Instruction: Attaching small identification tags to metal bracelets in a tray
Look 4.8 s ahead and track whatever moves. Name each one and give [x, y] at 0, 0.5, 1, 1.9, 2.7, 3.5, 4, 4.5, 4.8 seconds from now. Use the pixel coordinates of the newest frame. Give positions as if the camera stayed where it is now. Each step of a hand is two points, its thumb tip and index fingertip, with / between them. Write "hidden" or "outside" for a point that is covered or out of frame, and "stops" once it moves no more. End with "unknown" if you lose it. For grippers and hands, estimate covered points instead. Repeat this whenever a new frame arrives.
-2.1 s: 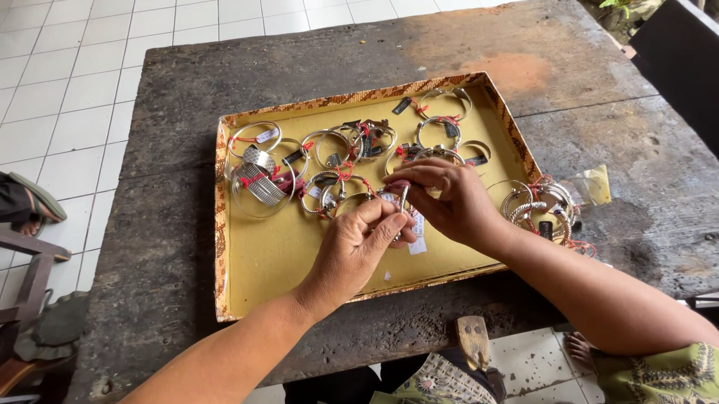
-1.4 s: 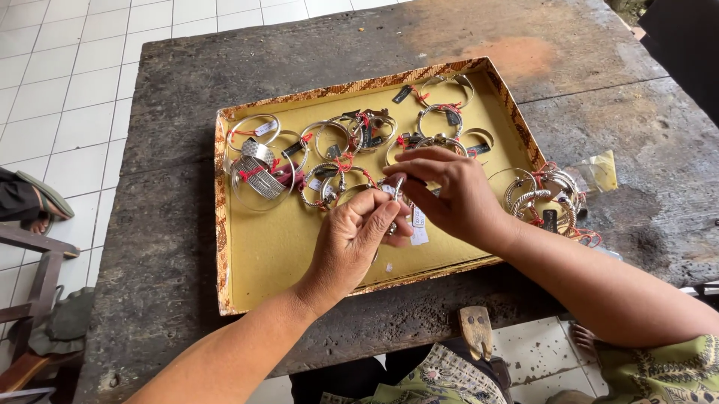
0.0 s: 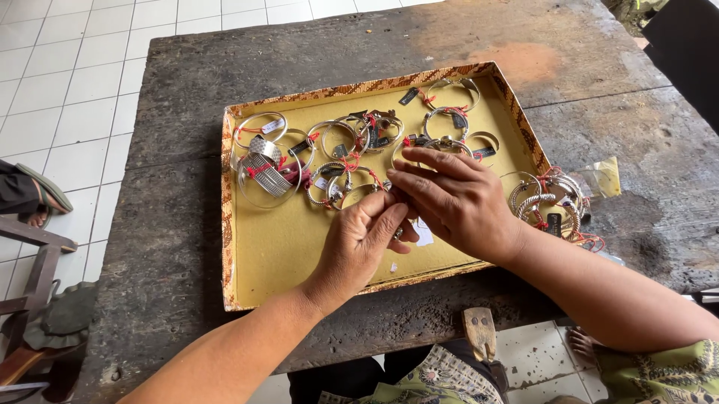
silver bangle bracelet: [398, 220] [392, 191] [397, 222] [396, 214] [399, 225] [406, 208] [400, 202] [394, 196] [406, 200]
small maroon polishing cloth: [407, 173] [415, 154] [399, 173] [403, 204] [402, 175] [404, 191] [406, 189] stops
left hand: [402, 206]/[415, 215] [366, 180]/[388, 191] [383, 189]/[403, 208] [394, 194]/[408, 216] [406, 204]/[414, 223] [410, 209]/[415, 225] [407, 205]/[413, 224] [409, 205]/[414, 224] [415, 219]/[413, 228]
right hand: [407, 188]/[390, 178] [420, 149]/[410, 156] [405, 193]/[377, 169] [402, 187]/[392, 182] [402, 198]/[385, 187] [401, 184]/[390, 175] [401, 191]/[381, 179] [402, 190]/[378, 182] [399, 188]/[387, 185]

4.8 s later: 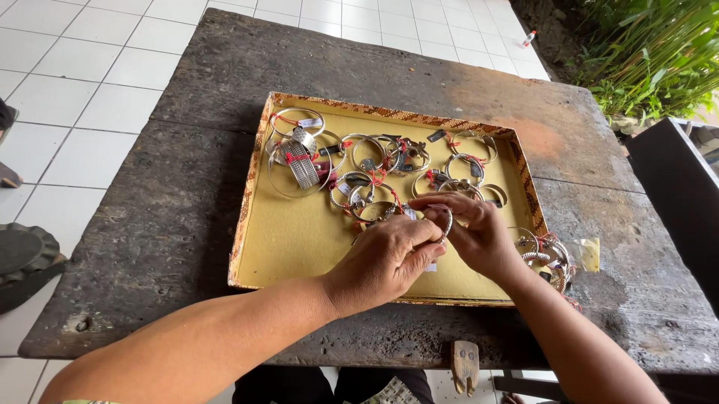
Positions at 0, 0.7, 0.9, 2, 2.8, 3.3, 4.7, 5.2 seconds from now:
silver bangle bracelet: [438, 223] [445, 222] hidden hidden [427, 212] [431, 221] [417, 209] [445, 230]
small maroon polishing cloth: [436, 213] [439, 212] hidden hidden [452, 185] [446, 211] [444, 217] [432, 218]
left hand: [444, 242]/[436, 251] [441, 233]/[436, 247] [434, 225]/[432, 246] [439, 226]/[433, 243] [420, 205]/[426, 224] [431, 225]/[441, 237] [393, 188]/[412, 196] [452, 251]/[447, 250]
right hand: [426, 212]/[415, 206] [433, 208]/[421, 199] [433, 212]/[422, 197] [436, 210]/[424, 195] [457, 190]/[434, 191] [444, 209]/[423, 198] [441, 209]/[433, 229] [432, 218]/[429, 220]

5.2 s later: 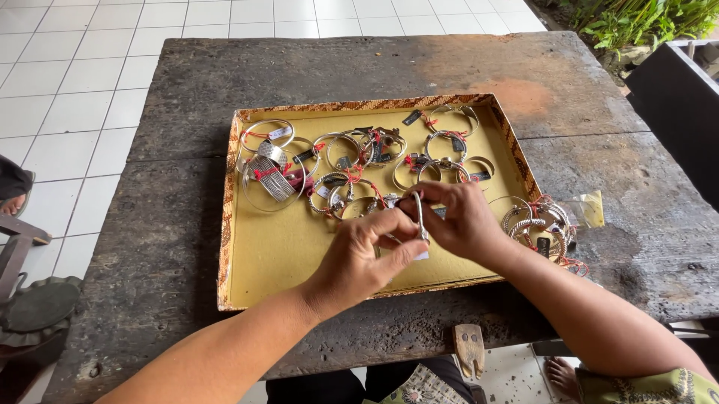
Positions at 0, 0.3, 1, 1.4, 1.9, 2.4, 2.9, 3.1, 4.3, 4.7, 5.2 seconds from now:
silver bangle bracelet: [420, 215] [404, 199] [398, 223] [401, 200] [405, 185] [410, 214] [406, 207] [403, 208] [391, 211] [401, 214] [398, 218]
small maroon polishing cloth: [409, 205] [416, 195] [416, 202] [415, 206] [434, 171] [412, 192] [438, 171] [398, 210] [411, 228] [421, 193] [411, 223]
left hand: [425, 237]/[422, 237] [383, 196]/[394, 201] [392, 199]/[398, 211] [386, 201]/[390, 198] [381, 198]/[392, 187] [389, 202]/[397, 198] [385, 198]/[387, 198] [395, 205]/[394, 206] [380, 194]/[384, 199] [389, 202]/[391, 204] [383, 199]/[390, 205]
right hand: [408, 205]/[406, 207] [411, 186]/[408, 204] [400, 204]/[382, 184] [400, 196]/[406, 221] [433, 162]/[417, 166] [414, 192]/[407, 195] [442, 154]/[416, 165] [398, 208]/[387, 196] [407, 203]/[402, 217] [436, 177]/[408, 163] [399, 214]/[399, 239]

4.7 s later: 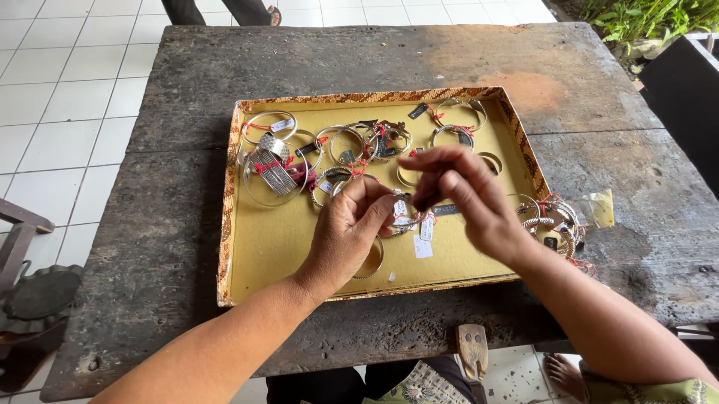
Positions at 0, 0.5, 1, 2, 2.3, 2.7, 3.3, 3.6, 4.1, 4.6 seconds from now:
silver bangle bracelet: [406, 211] [402, 216] [402, 209] [409, 226] [408, 215] [406, 218] [401, 203] [402, 199] [397, 203] [404, 196]
small maroon polishing cloth: [427, 191] [415, 220] [438, 186] [433, 179] [436, 171] [415, 198] [446, 165] [431, 190] [418, 207] [432, 201]
left hand: [393, 198]/[395, 200] [387, 196]/[394, 201] [380, 189]/[386, 195] [396, 207]/[400, 212] [399, 203]/[402, 201] [396, 199]/[398, 198] [383, 187]/[389, 188] [383, 188]/[386, 189] [384, 190]/[386, 194] [386, 190]/[390, 200]
right hand: [443, 174]/[414, 159] [403, 212]/[403, 236] [437, 171]/[411, 175] [440, 156]/[426, 191] [432, 169]/[422, 177] [405, 213]/[407, 204] [440, 168]/[436, 170] [418, 198]/[415, 189] [405, 206]/[402, 211] [413, 210]/[408, 191]

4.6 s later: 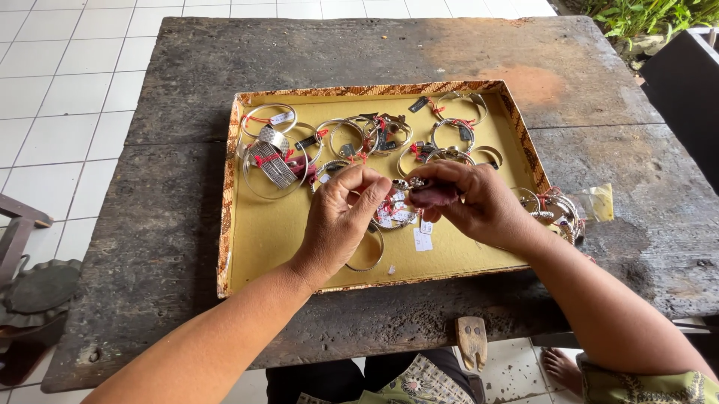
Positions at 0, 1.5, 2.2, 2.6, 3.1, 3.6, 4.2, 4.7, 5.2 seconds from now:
silver bangle bracelet: [404, 189] [405, 198] [388, 214] [389, 213] [389, 214] [406, 212] [403, 202] [405, 206] [402, 187]
small maroon polishing cloth: [433, 194] [432, 188] [435, 206] [435, 205] [433, 205] [431, 203] [449, 201] [452, 197] [439, 196]
left hand: [387, 183]/[390, 192] [406, 201]/[411, 199] [416, 208]/[412, 206] [413, 205]/[412, 203] [415, 205]/[413, 205] [401, 195]/[402, 201] [404, 199]/[406, 190] [410, 207]/[410, 199] [384, 179]/[389, 181]
right hand: [413, 202]/[409, 184] [429, 191]/[414, 187] [420, 207]/[422, 204] [414, 207]/[421, 207] [417, 204]/[421, 203] [418, 199]/[411, 178] [432, 192]/[424, 191] [435, 177]/[427, 185] [438, 163]/[411, 160]

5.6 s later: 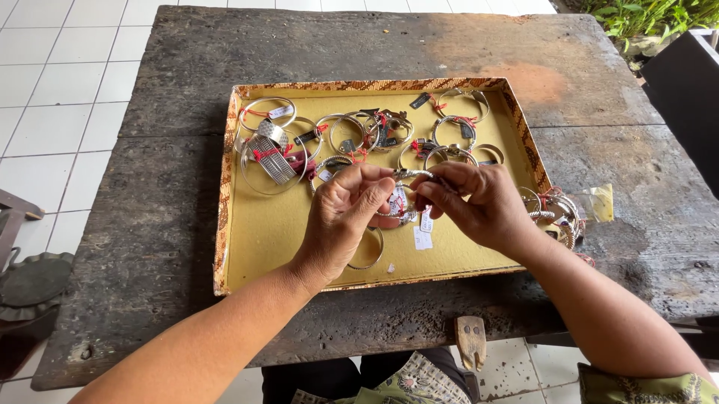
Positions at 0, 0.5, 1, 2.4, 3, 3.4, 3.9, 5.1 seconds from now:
silver bangle bracelet: [411, 186] [413, 196] [413, 203] [422, 189] [418, 193] [409, 207] [410, 205] [417, 198]
left hand: [391, 182]/[395, 179] [406, 198]/[410, 198] [415, 207]/[415, 217] [405, 197]/[413, 206] [418, 203]/[422, 210] [420, 206]/[418, 210] [418, 206]/[417, 210] [414, 203]/[416, 209]
right hand: [415, 191]/[412, 190] [421, 187]/[416, 179] [423, 192]/[414, 185] [429, 192]/[412, 178] [439, 152]/[406, 166] [439, 183]/[398, 178] [440, 172]/[396, 168] [442, 167]/[401, 163]

